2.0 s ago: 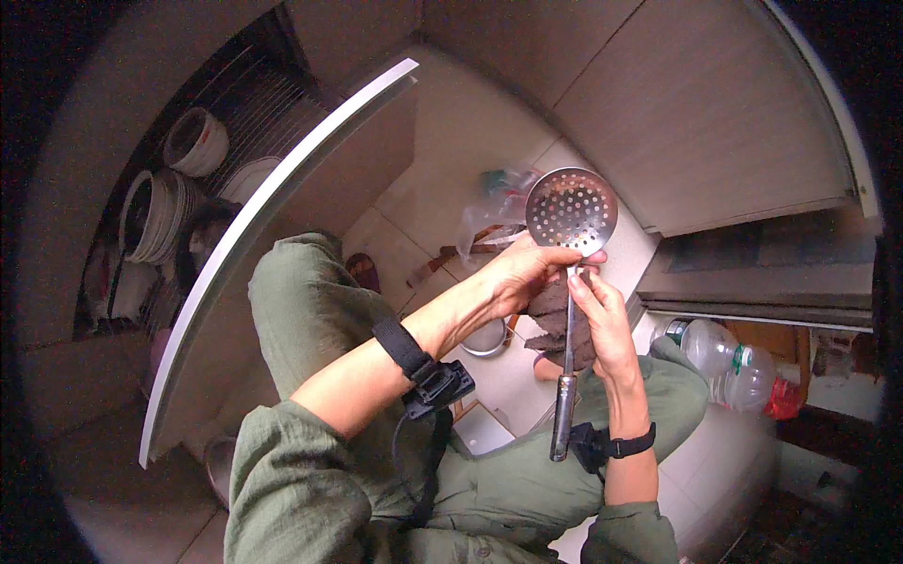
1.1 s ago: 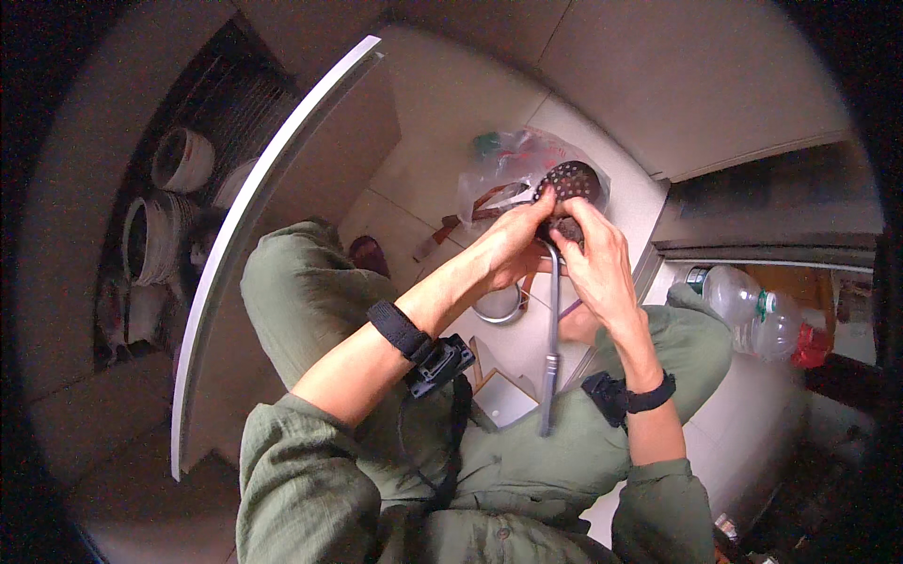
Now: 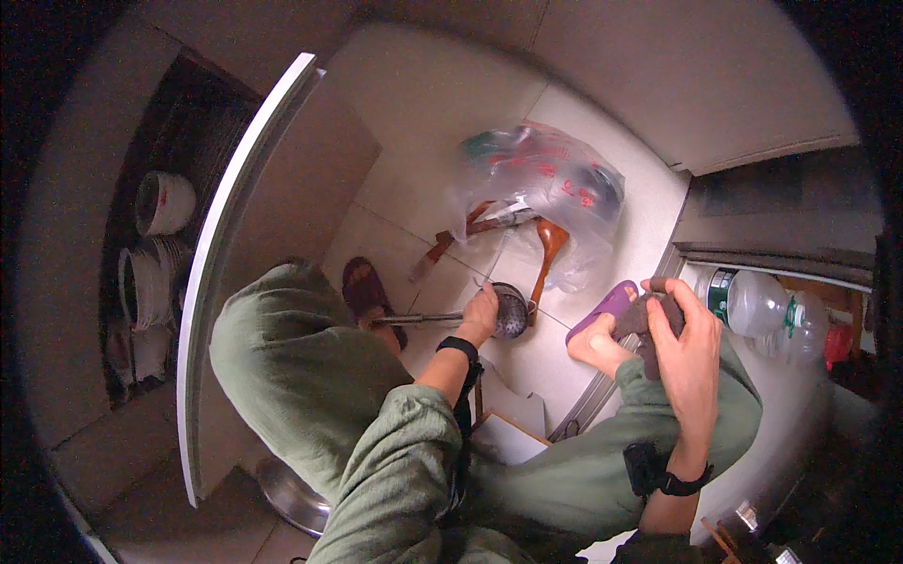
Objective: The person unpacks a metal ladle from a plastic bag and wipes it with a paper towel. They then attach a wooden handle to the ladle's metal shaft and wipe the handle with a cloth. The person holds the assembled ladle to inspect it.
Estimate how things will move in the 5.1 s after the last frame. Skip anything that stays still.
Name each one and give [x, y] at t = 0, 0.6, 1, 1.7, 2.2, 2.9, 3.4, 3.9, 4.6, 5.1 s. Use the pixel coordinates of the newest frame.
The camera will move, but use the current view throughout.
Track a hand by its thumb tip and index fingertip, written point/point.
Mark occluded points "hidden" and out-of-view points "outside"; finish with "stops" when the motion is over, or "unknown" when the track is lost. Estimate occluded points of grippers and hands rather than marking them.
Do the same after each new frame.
perforated metal skimmer: [473, 314] [457, 287] [453, 283] [471, 264] [491, 302] [512, 319] stops
dark brown cloth: [649, 324] [589, 317] [608, 287] [655, 240] [653, 250] [644, 258] [621, 266] [568, 276] [573, 249] [624, 337]
plastic bag with red print: [547, 190] [547, 190] [547, 189] [576, 171] [569, 173] [563, 174] [564, 174] [572, 182] [567, 180] [571, 202]
wooden spoon: [549, 254] [549, 254] [549, 254] [537, 229] [533, 242] [532, 242] [539, 241] [490, 289] stops
clear plastic sleeve with white paper: hidden hidden hidden [563, 202] [563, 202] [563, 202] [563, 202] hidden hidden [560, 245]
left hand: [489, 306]/[487, 291] [482, 272]/[480, 262] [498, 266]/[498, 251] [500, 250]/[502, 240] [504, 288]/[507, 284] [496, 247]/[501, 218] [531, 235]/[536, 211] [547, 268]/[562, 224] [525, 279]/[515, 259] [577, 234]/[566, 272]
right hand: [657, 303]/[657, 289] [595, 300]/[579, 251] [617, 249]/[620, 237] [665, 204]/[676, 166] [663, 212]/[667, 190] [655, 219]/[658, 193] [620, 225]/[626, 213] [557, 233]/[545, 243] [579, 212]/[566, 223] [634, 291]/[623, 296]

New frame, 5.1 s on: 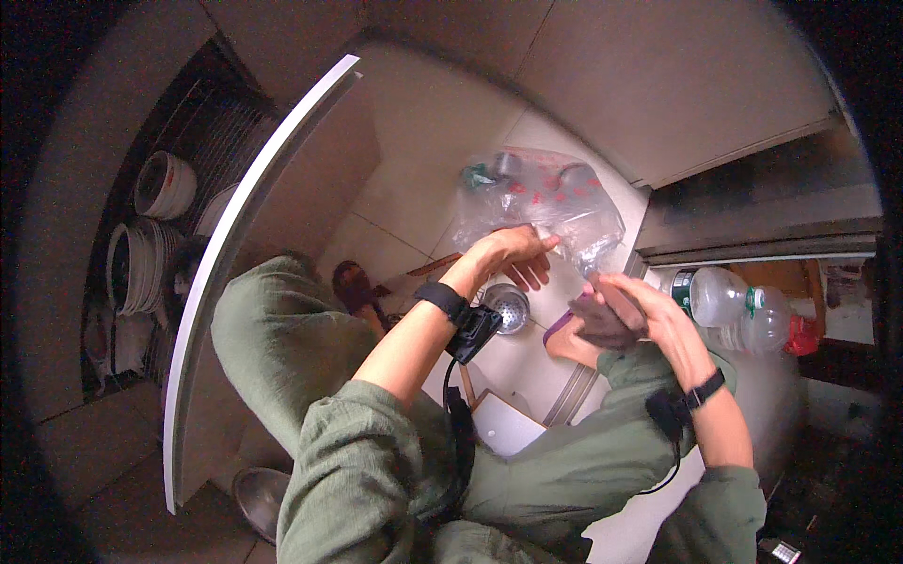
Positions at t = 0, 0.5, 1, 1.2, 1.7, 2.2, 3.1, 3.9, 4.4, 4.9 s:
dark brown cloth: [604, 319] [679, 386] [693, 208] [612, 195] [671, 154] [632, 203] [671, 172] [644, 261] [583, 280] [580, 266]
metal ladle (spatula-shaped head and shaft): [543, 248] [551, 230] [508, 310] [512, 323] [524, 360] [530, 341] [535, 392] [402, 189] [505, 113] [529, 118]
tapered wooden handle: [621, 302] [693, 364] [632, 144] [634, 137] [645, 210] [660, 159] [661, 215] [606, 244] [650, 281] [624, 327]
clear plastic sleeve with white paper: [543, 247] [530, 212] [493, 336] [500, 349] [511, 381] [519, 360] [522, 422] [370, 175] [481, 87] [511, 86]
small metal collar ring: hidden [641, 305] [591, 204] [597, 220] [612, 258] hidden hidden [543, 223] [593, 209] [600, 249]
left hand: [557, 237]/[548, 271] [619, 327]/[626, 286] [596, 224]/[571, 253] [586, 240]/[567, 261] [618, 276]/[587, 298] [611, 245]/[588, 278] [606, 282]/[585, 326] [518, 226]/[508, 210] [572, 198]/[575, 189] [585, 230]/[587, 220]
right hand: [609, 279]/[599, 285] [689, 345]/[655, 333] [727, 196]/[714, 169] [599, 212]/[596, 187] [671, 149]/[675, 137] [631, 183]/[637, 177] [686, 152]/[671, 153] [644, 225]/[632, 246] [613, 235]/[582, 245] [613, 253]/[581, 240]

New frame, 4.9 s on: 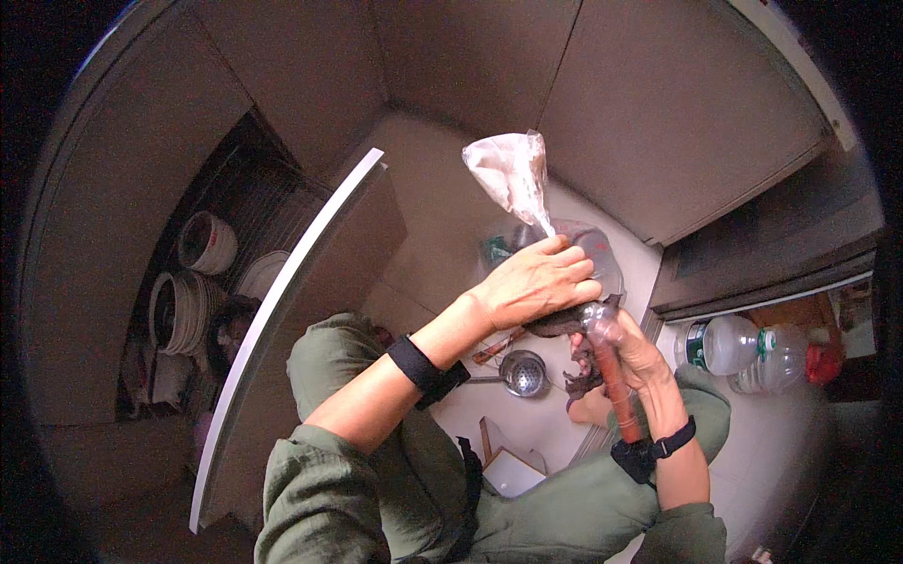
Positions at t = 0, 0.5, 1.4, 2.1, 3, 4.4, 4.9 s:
dark brown cloth: [576, 331] [568, 317] [566, 323] [546, 347] [569, 344] [595, 312] [601, 306]
metal ladle (spatula-shaped head and shaft): [528, 202] [529, 195] [516, 201] [470, 174] [500, 184] [483, 300] [503, 319]
tapered wooden handle: [615, 384] [603, 379] [617, 382] [573, 359] [600, 335] [625, 294] [604, 275]
clear plastic sleeve with white paper: [511, 175] [509, 167] [492, 173] [452, 149] [482, 161] [477, 319] [590, 259]
small metal collar ring: [593, 316] [580, 310] [585, 311] [534, 280] [560, 262] [520, 219] [594, 267]
left hand: [578, 300]/[580, 291] [540, 205]/[514, 182] [495, 172]/[487, 179] [486, 169]/[514, 183] [544, 224]/[546, 223] [506, 199]/[503, 204] [582, 246]/[583, 242]
right hand: [602, 318]/[579, 308] [579, 329]/[578, 312] [599, 325]/[573, 303] [546, 353]/[542, 338] [581, 324]/[570, 313] [610, 308]/[606, 289] [582, 286]/[585, 269]

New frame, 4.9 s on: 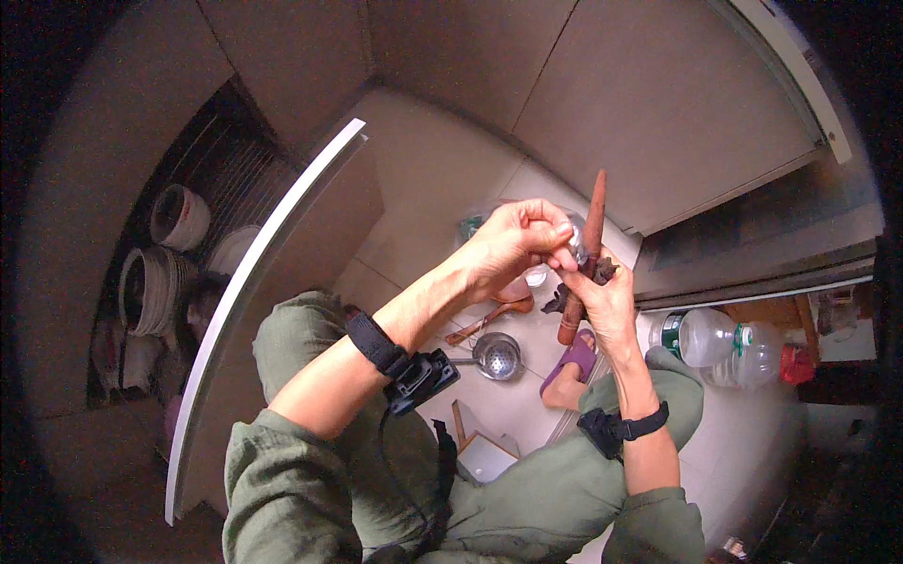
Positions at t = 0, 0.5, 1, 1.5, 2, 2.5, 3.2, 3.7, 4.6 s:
dark brown cloth: [583, 288] [575, 297] [588, 282] [572, 285] [553, 299] [535, 314] [498, 344] stops
metal ladle (spatula-shaped head and shaft): [482, 299] [500, 318] [496, 323] [511, 323] [517, 321] [515, 315] [528, 320] [560, 333] [559, 338]
tapered wooden handle: [586, 258] [585, 272] [599, 261] [566, 279] [547, 283] [526, 302] [485, 336] stops
clear plastic sleeve with white paper: [573, 240] [485, 334] [478, 344] [499, 350] [513, 349] [516, 342] [528, 345] [559, 351] [560, 359]
small metal collar ring: [577, 248] [584, 242] [570, 223] [540, 205] [519, 200] [502, 194] [527, 197] [553, 209] [495, 189]
left hand: [566, 226]/[566, 223] [561, 282]/[559, 283] [551, 272]/[552, 267] [548, 253]/[532, 249] [540, 250]/[523, 250] [528, 237]/[517, 244] [547, 247]/[527, 247] [538, 197]/[521, 180] [484, 180]/[475, 175]
right hand: [563, 268]/[567, 251] [579, 258]/[570, 254] [587, 254]/[588, 252] [556, 281]/[564, 279] [535, 301]/[548, 302] [531, 312]/[540, 303] [529, 289]/[521, 274] [556, 295]/[564, 283] [549, 307]/[544, 296]

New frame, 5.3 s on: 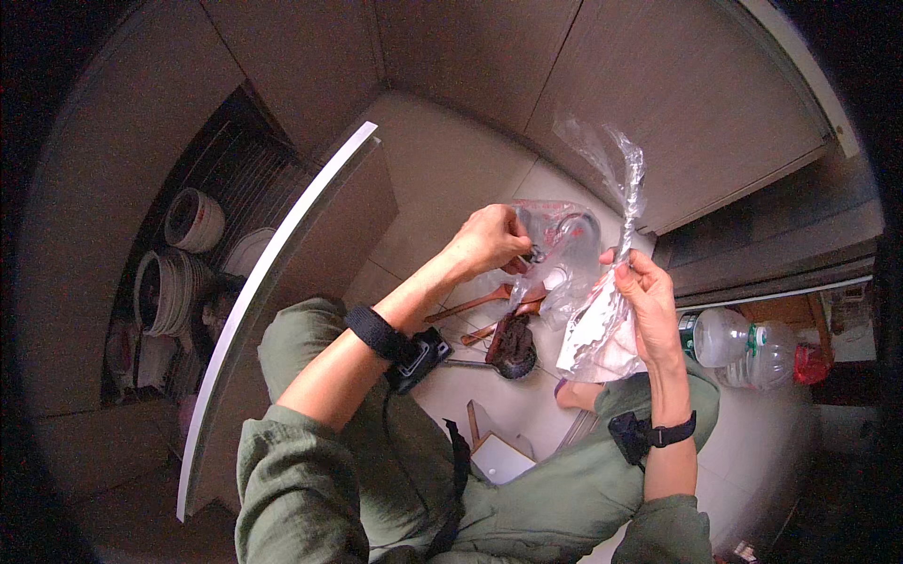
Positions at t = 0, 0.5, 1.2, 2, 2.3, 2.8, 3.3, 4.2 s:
metal ladle (spatula-shaped head and shaft): [610, 307] [593, 315] [610, 320] [609, 320] [592, 319] [614, 327] [619, 322] [619, 321]
clear plastic sleeve with white paper: [604, 327] [592, 337] [608, 344] [609, 344] [586, 340] [620, 352] [624, 346] [621, 345]
small metal collar ring: [535, 255] [553, 246] hidden hidden hidden hidden hidden hidden
left hand: [528, 242]/[523, 245] [567, 256]/[561, 245] [576, 248]/[567, 249] [549, 222]/[546, 226] [577, 235]/[552, 208] [574, 209]/[587, 212] [555, 221]/[556, 217] [529, 168]/[519, 190]
right hand: [620, 265]/[605, 260] [592, 271]/[585, 276] [594, 272]/[594, 271] [603, 269]/[594, 277] [595, 275]/[581, 284] [610, 269]/[582, 296] [607, 266]/[592, 292] [622, 259]/[589, 281]

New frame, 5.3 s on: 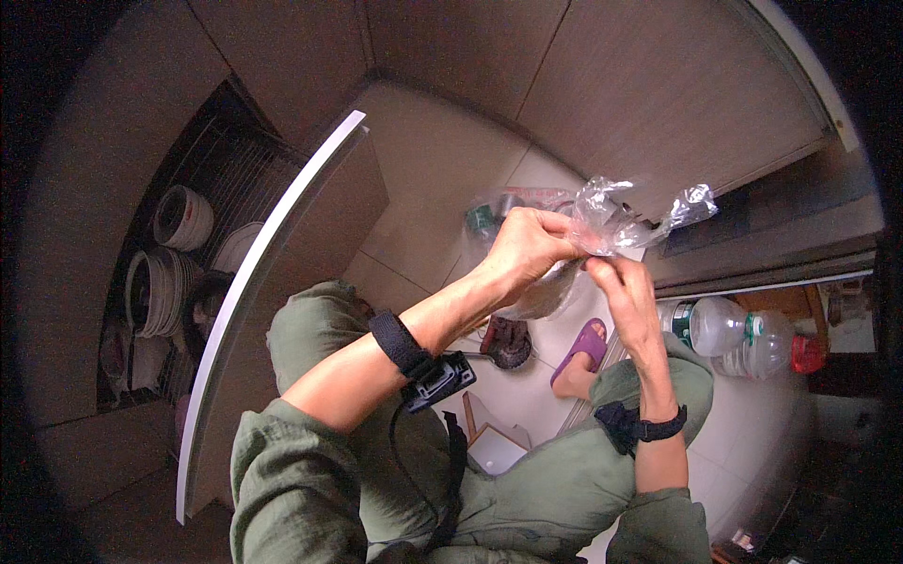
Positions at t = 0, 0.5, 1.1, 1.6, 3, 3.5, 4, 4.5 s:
metal ladle (spatula-shaped head and shaft): [560, 279] [543, 303] [564, 272] [547, 234] [573, 216] [578, 223] [674, 153] [670, 131]
clear plastic sleeve with white paper: [557, 279] [526, 306] [540, 275] [525, 221] [494, 136] [465, 101] [512, 144] [548, 179]
left hand: [592, 249]/[592, 243] [571, 266]/[562, 265] [547, 228]/[518, 216] [500, 166]/[499, 177] [438, 133]/[436, 128] [395, 127]/[400, 125] [450, 151]/[449, 155] [485, 184]/[486, 186]
right hand: [591, 264]/[592, 262] [598, 261]/[600, 252] [678, 237]/[669, 233] [633, 273]/[620, 264] [633, 274]/[610, 284] [650, 282]/[628, 298] [681, 250]/[660, 264] [635, 217]/[634, 204]

